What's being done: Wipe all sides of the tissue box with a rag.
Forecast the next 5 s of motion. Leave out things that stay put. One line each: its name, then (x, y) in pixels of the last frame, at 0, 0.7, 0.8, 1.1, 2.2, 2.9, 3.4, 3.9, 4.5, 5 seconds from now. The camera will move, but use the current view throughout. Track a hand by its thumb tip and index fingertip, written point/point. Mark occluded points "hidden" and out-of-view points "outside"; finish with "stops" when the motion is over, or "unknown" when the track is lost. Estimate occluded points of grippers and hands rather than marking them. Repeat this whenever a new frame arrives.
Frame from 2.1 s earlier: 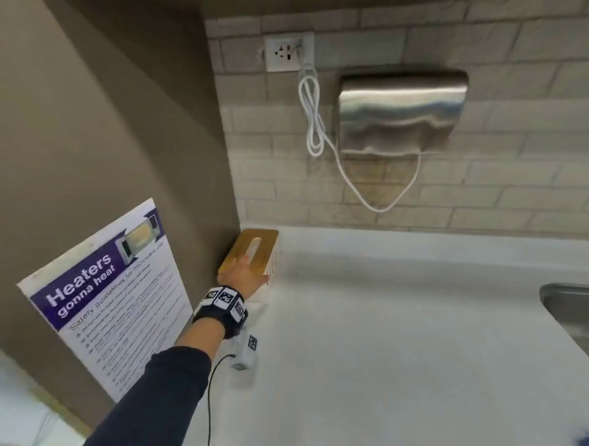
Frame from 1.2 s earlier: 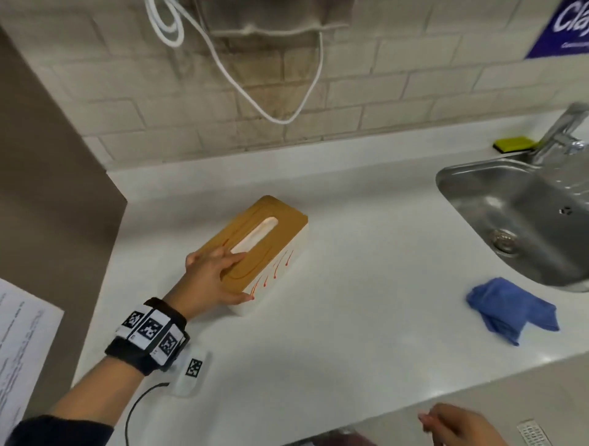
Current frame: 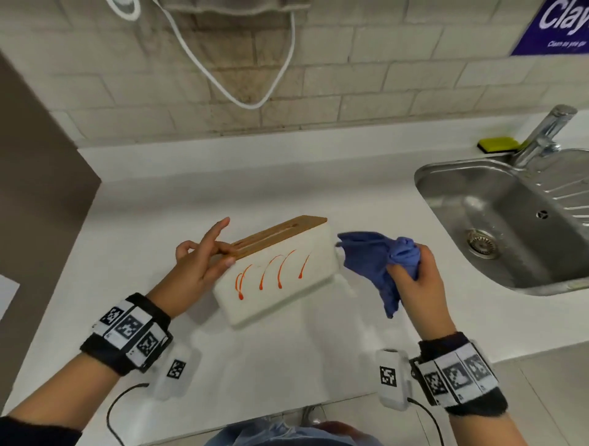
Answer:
white tissue box with wooden lid: (274, 267) (236, 267) (244, 256) (253, 257) (256, 257) (252, 256) (264, 242) (261, 251) (253, 258) (257, 268)
blue rag: (382, 260) (278, 244) (273, 258) (293, 253) (285, 243) (272, 273) (220, 270) (247, 288) (262, 263) (307, 265)
left hand: (229, 258)/(227, 220) (208, 236)/(207, 205) (208, 236)/(205, 204) (207, 235)/(204, 202) (215, 236)/(214, 207) (209, 237)/(209, 206) (205, 232)/(202, 203) (221, 249)/(208, 208) (223, 255)/(212, 215) (228, 270)/(209, 221)
right hand: (391, 259)/(399, 250) (265, 267)/(263, 234) (263, 288)/(255, 257) (310, 239)/(310, 231) (284, 254)/(291, 225) (279, 278)/(267, 273) (217, 283)/(211, 260) (255, 310)/(242, 306) (257, 275)/(258, 257) (314, 271)/(305, 264)

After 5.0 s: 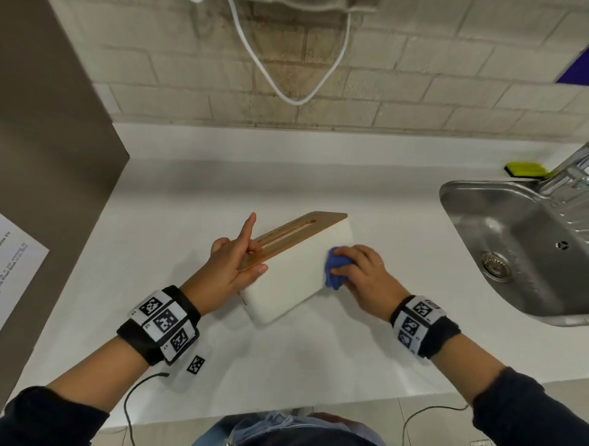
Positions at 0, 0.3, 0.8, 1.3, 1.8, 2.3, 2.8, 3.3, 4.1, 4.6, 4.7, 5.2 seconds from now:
white tissue box with wooden lid: (293, 265) (290, 267) (289, 264) (297, 259) (293, 262) (291, 268) (264, 287) (278, 268) (287, 265) (272, 262) (292, 253) (242, 248)
blue rag: (336, 268) (351, 258) (332, 262) (255, 289) (308, 272) (348, 277) (239, 257) (309, 242) (383, 286) (389, 286) (392, 276) (256, 218)
left hand: (265, 263)/(250, 212) (278, 290)/(254, 225) (274, 321)/(234, 223) (262, 307)/(233, 221) (268, 313)/(238, 222) (261, 317)/(236, 223) (240, 317)/(212, 219) (239, 318)/(220, 222) (259, 299)/(255, 225) (345, 276)/(323, 249) (327, 255)/(316, 228) (222, 216)/(243, 207)
right hand: (340, 275)/(333, 266) (357, 252)/(358, 232) (327, 267)/(326, 251) (250, 303)/(241, 284) (309, 280)/(305, 272) (353, 286)/(345, 283) (253, 268)/(243, 257) (323, 248)/(310, 242) (396, 264)/(390, 262) (403, 264)/(404, 258) (399, 258)/(404, 250) (258, 222)/(258, 193)

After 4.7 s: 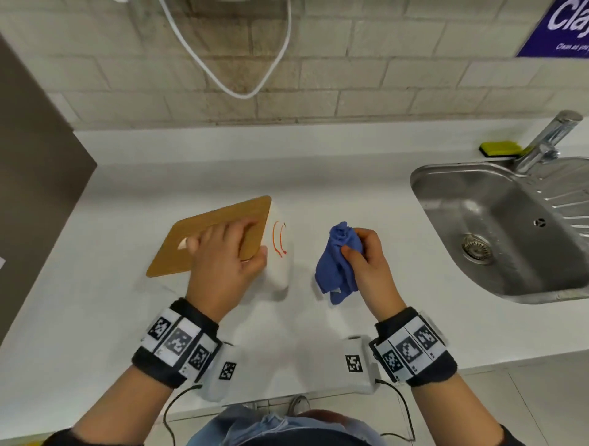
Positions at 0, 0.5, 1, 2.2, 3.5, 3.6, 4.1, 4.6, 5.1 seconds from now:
white tissue box with wooden lid: (230, 246) (170, 244) (161, 248) (211, 269) (168, 247) (170, 247) (190, 271) (186, 261) (168, 268)
blue rag: (337, 263) (176, 212) (183, 209) (301, 239) (252, 255) (248, 255) (252, 221) (230, 235) (173, 255)
left hand: (263, 245)/(257, 220) (149, 213)/(167, 202) (141, 211)/(164, 205) (185, 254)/(202, 227) (207, 309)/(173, 280) (209, 298)/(175, 286) (139, 278)/(155, 252) (135, 261)/(155, 245) (105, 243)/(152, 247)
right hand: (344, 244)/(346, 235) (174, 216)/(178, 187) (182, 223)/(182, 198) (316, 232)/(292, 234) (253, 257)/(244, 254) (247, 257)/(240, 255) (258, 218)/(249, 207) (233, 245)/(224, 240) (178, 259)/(167, 248)

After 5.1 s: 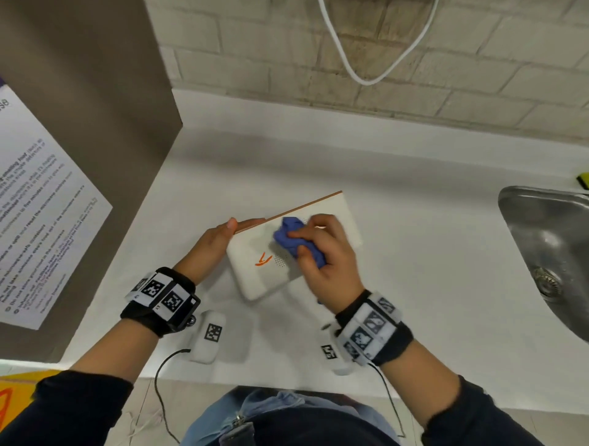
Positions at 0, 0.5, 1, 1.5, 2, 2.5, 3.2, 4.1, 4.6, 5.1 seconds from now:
white tissue box with wooden lid: (285, 250) (289, 231) (286, 243) (293, 238) (292, 239) (296, 258) (275, 237) (239, 199) (248, 191) (241, 186)
blue rag: (295, 239) (247, 253) (321, 297) (288, 253) (315, 257) (349, 281) (393, 282) (257, 171) (285, 147) (244, 200)
left hand: (239, 216)/(267, 225) (236, 213)/(262, 212) (245, 231)/(261, 219) (252, 224)/(268, 217) (250, 221)/(266, 216) (261, 268)/(274, 231) (345, 275)/(320, 244) (221, 151)/(247, 149) (220, 147)/(240, 149) (219, 145)/(241, 149)
right hand: (301, 244)/(290, 231) (251, 261)/(238, 247) (326, 295)/(318, 302) (292, 257)/(292, 233) (317, 260)/(312, 252) (354, 281)/(346, 274) (398, 276)/(387, 265) (249, 177)/(241, 161) (287, 149)/(273, 145) (252, 192)/(236, 204)

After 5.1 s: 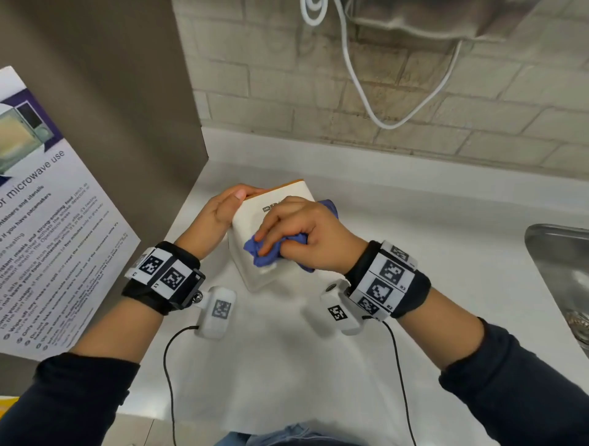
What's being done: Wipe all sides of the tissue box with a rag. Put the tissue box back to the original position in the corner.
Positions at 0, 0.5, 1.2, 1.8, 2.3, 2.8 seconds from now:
white tissue box with wooden lid: (267, 228) (280, 234) (304, 272) (298, 274) (317, 274) hidden
blue rag: (271, 247) (340, 240) (396, 295) (391, 306) (562, 341) outside
left hand: (247, 190)/(268, 193) (248, 191)/(269, 195) (283, 309)/(318, 255) (296, 322)/(280, 262) (338, 314)/(302, 271) unknown
right hand: (279, 239)/(263, 249) (353, 233)/(355, 254) (409, 272)/(394, 268) (401, 283)/(393, 281) (570, 348)/(573, 342) unknown

